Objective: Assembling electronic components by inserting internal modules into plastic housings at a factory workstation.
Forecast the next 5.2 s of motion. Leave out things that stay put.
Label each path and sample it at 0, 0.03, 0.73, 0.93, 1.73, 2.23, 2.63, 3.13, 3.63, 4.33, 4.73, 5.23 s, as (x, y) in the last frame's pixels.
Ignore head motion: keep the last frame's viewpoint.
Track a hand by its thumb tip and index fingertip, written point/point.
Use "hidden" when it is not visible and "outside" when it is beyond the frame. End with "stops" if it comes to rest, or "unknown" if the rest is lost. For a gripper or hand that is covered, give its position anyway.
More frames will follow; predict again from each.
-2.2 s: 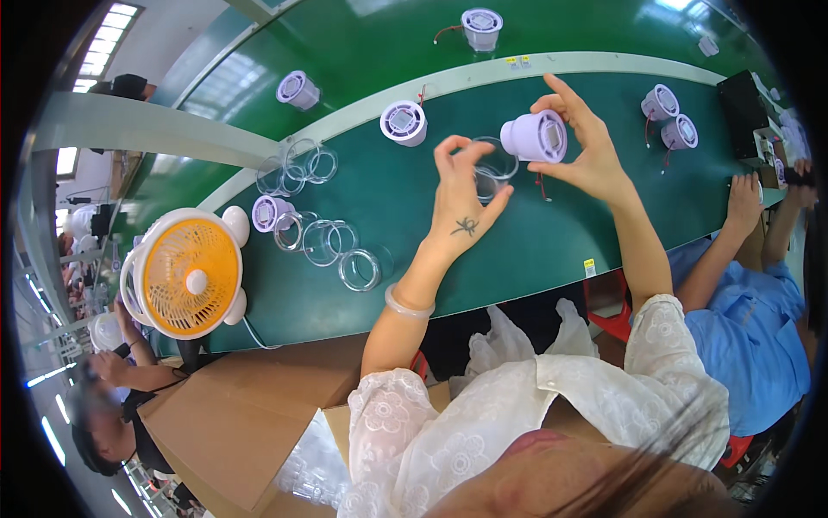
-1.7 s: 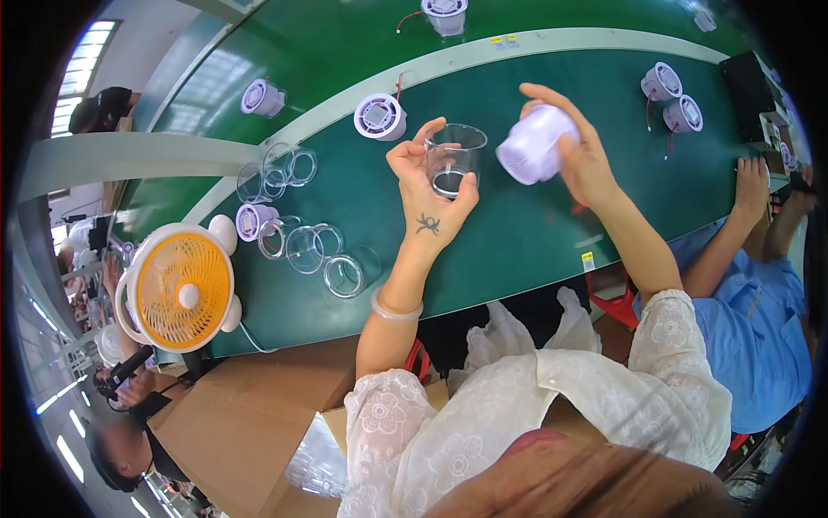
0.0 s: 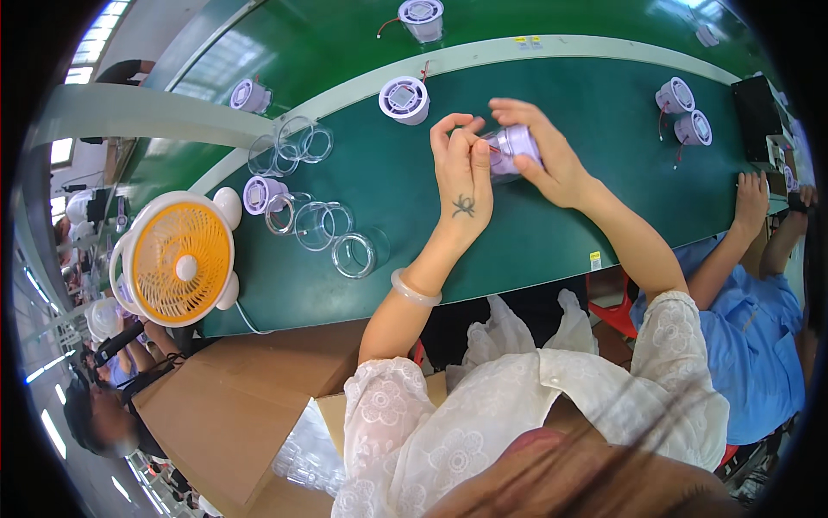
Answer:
clear plastic housing: (494, 155) (500, 157) (527, 181) (533, 181) (517, 162) (514, 155) (518, 152) (499, 134) (482, 130) (520, 142) (545, 187) (539, 196)
lavender wired module: (515, 149) (513, 154) (533, 181) (537, 181) (522, 161) (520, 154) (523, 151) (506, 136) (517, 135) (526, 142) (548, 186) (543, 196)
left hand: (492, 144)/(487, 152) (489, 142)/(485, 150) (551, 217)/(514, 156) (550, 216)/(514, 157) (552, 195)/(500, 146) (539, 194)/(488, 147) (532, 174)/(495, 150) (484, 132)/(482, 124) (453, 123)/(486, 119) (537, 168)/(484, 111) (555, 225)/(538, 155) (550, 227)/(531, 159)
right hand: (513, 157)/(506, 121) (512, 162)/(502, 125) (556, 167)/(530, 160) (576, 129)/(523, 154) (578, 167)/(537, 105) (523, 162)/(515, 115) (565, 130)/(520, 119) (509, 164)/(517, 111) (522, 160)/(528, 112) (571, 128)/(535, 105) (592, 154)/(536, 143) (594, 227)/(521, 155)

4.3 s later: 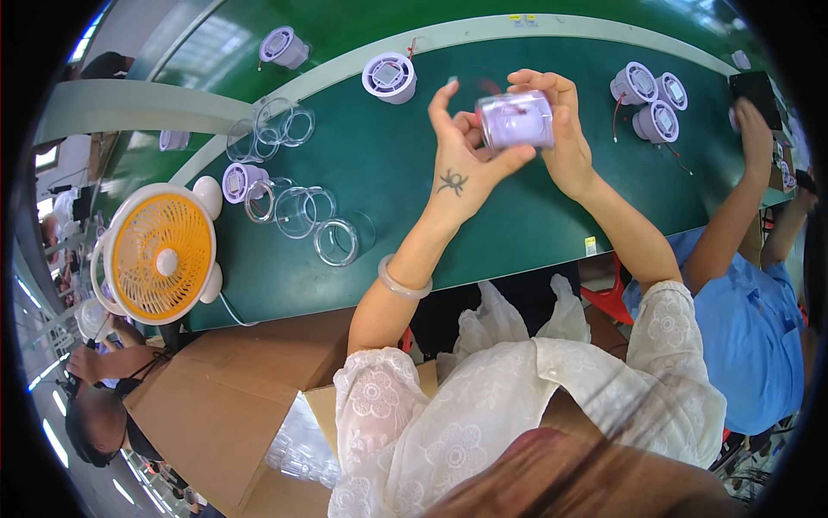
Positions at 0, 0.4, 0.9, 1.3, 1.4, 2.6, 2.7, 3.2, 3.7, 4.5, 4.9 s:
clear plastic housing: (512, 122) (543, 167) (536, 177) (534, 153) (535, 148) (542, 170) (542, 168) (523, 141) (507, 130) (548, 67) outside
lavender wired module: (519, 122) (547, 167) (540, 177) (541, 153) (541, 148) (545, 169) (545, 168) (528, 141) (513, 129) (549, 70) outside
clear plastic housing: (342, 241) (342, 241) (342, 241) (342, 241) (342, 241) (342, 241) (342, 241) (342, 241) (342, 241) (342, 241) (338, 220)
left hand: (530, 149)/(473, 90) (549, 209)/(531, 136) (543, 212)/(524, 140) (546, 177)/(491, 121) (542, 171)/(490, 124) (552, 218)/(517, 131) (554, 218)/(518, 134) (542, 173)/(503, 114) (526, 170)/(472, 97) (474, 161)/(454, 143) (364, 227)/(358, 214)
right hand: (568, 108)/(529, 84) (591, 135)/(530, 122) (592, 213)/(514, 135) (600, 139)/(516, 115) (593, 144)/(518, 105) (626, 165)/(520, 100) (621, 182)/(523, 100) (612, 152)/(548, 67) (528, 162)/(527, 88) (570, 65)/(512, 88) (489, 3)/outside

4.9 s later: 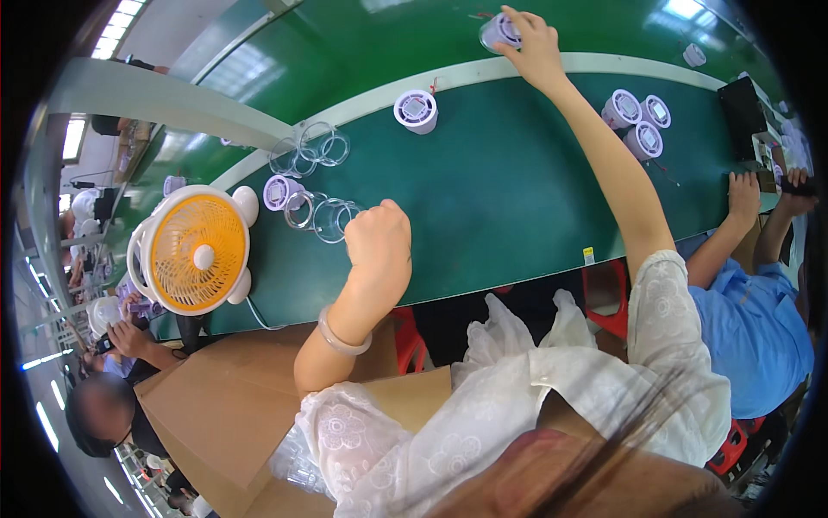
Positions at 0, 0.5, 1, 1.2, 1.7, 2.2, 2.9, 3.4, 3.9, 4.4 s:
clear plastic housing: (501, 35) (481, 30) stops
lavender wired module: (503, 32) (481, 28) stops
clear plastic housing: (367, 229) (445, 185) (486, 141) (487, 137) (459, 137) (491, 161) (491, 150) (504, 157) (506, 162) (510, 165)
lavender wired module: (621, 110) (616, 111) (550, 113) (547, 115) (541, 115) (547, 114) (533, 138) (527, 135) (517, 155) (515, 160)
left hand: (389, 239)/(385, 226) (445, 219)/(469, 186) (492, 170)/(492, 136) (495, 169)/(492, 138) (481, 160)/(437, 119) (496, 184)/(477, 139) (505, 174)/(503, 147) (505, 164)/(506, 167) (489, 153)/(491, 164) (524, 202)/(495, 144)
right hand: (496, 43)/(504, 2) (613, 120)/(597, 74) (546, 132)/(545, 87) (542, 134)/(545, 88) (564, 100)/(523, 126) (549, 118)/(547, 100) (521, 152)/(522, 142) (519, 150)/(520, 131) (515, 175)/(511, 136) (547, 181)/(513, 136)

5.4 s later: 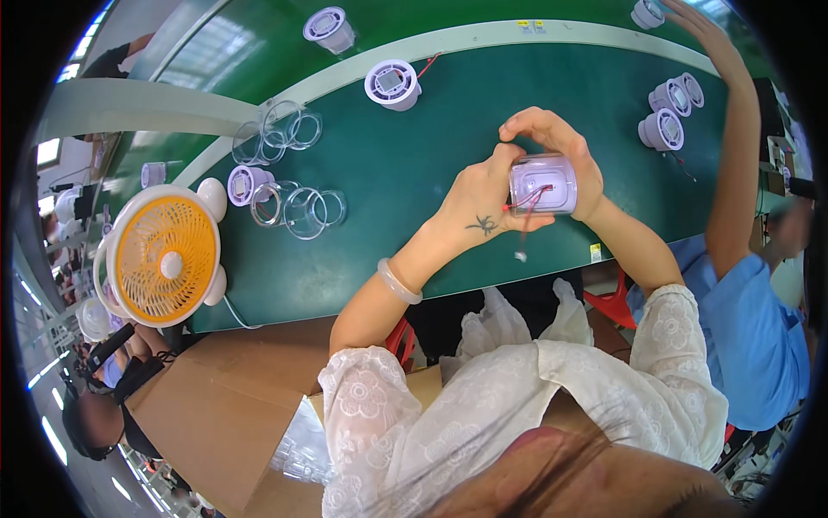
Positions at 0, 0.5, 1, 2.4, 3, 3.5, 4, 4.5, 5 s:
clear plastic housing: (541, 184) (532, 189) (502, 144) (539, 179) (512, 142) (525, 145) (472, 171) (491, 130) (484, 133)
lavender wired module: (545, 184) (536, 189) (508, 143) (543, 179) (512, 141) (503, 134) (495, 128) (567, 86) (553, 106)
left hand: (547, 228)/(518, 154) (546, 233)/(517, 162) (532, 181)/(475, 130) (547, 224)/(516, 147) (524, 178)/(487, 110) (495, 138)/(484, 99) (453, 168)/(462, 145) (511, 167)/(468, 117) (503, 160)/(471, 101)
right hand: (584, 141)/(510, 133) (578, 181)/(509, 127) (515, 173)/(517, 153) (602, 129)/(506, 139) (521, 173)/(510, 107) (535, 186)/(516, 80) (512, 163)/(482, 118) (569, 86)/(564, 65) (552, 93)/(542, 88)

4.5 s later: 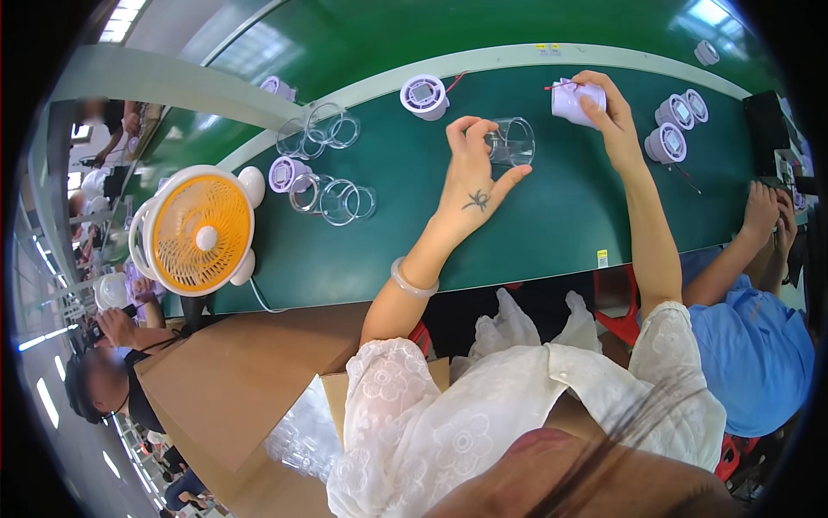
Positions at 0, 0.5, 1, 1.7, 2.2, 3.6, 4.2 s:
clear plastic housing: (510, 141) (506, 143) (520, 165) (511, 153) (505, 157) (506, 151) (528, 171)
lavender wired module: (577, 102) (567, 121) (554, 130) (544, 134) (526, 126) (514, 153) (531, 170)
left hand: (527, 175)/(490, 129) (520, 169)/(492, 114) (544, 200)/(505, 145) (531, 178)/(528, 142) (513, 155)/(518, 149) (545, 199)/(507, 122) (565, 229)/(531, 168)
right hand: (579, 103)/(575, 84) (564, 109)/(556, 105) (557, 128)/(558, 121) (546, 142)/(548, 134) (533, 143)/(534, 136) (559, 184)/(524, 122) (591, 183)/(530, 135)

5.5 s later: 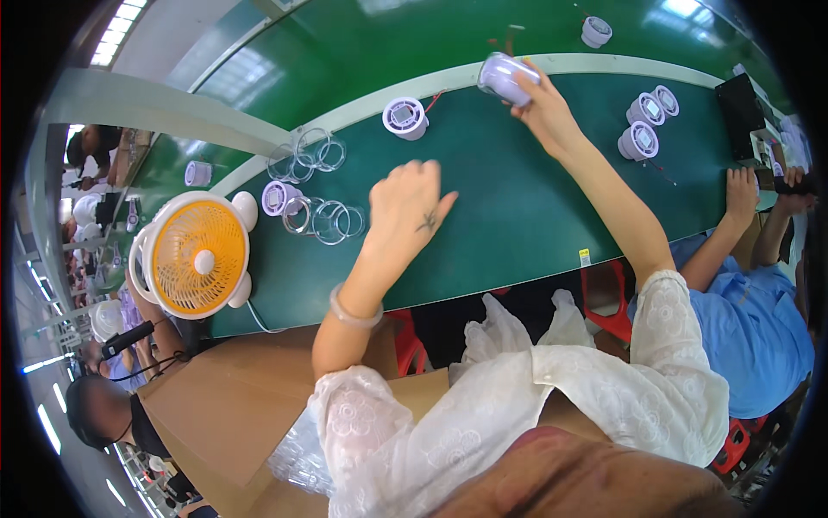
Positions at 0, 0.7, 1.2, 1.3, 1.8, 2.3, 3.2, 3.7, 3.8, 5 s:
clear plastic housing: (506, 78) (459, 40) stops
lavender wired module: (510, 79) (399, 57) stops
clear plastic housing: (339, 221) (412, 209) (484, 181) (487, 172) (465, 156) (471, 158) (484, 149) (488, 158) (487, 151) (486, 161)
lavender wired module: (638, 142) (638, 142) (606, 121) (571, 123) (539, 148) (536, 126) (531, 171) (529, 158) (538, 156) (524, 147)
left hand: (451, 202)/(427, 188) (428, 235)/(437, 212) (501, 202)/(480, 156) (506, 195)/(477, 146) (462, 155)/(448, 127) (463, 154)/(447, 126) (481, 179)/(499, 150) (498, 176)/(493, 166) (496, 174)/(490, 159) (487, 165)/(498, 155)
right hand: (520, 73)/(513, 68) (627, 114)/(617, 68) (599, 143)/(596, 91) (559, 144)/(558, 77) (543, 143)/(536, 96) (558, 111)/(521, 120) (532, 178)/(520, 166) (532, 171)/(520, 145) (540, 167)/(524, 143) (529, 165)/(514, 147)

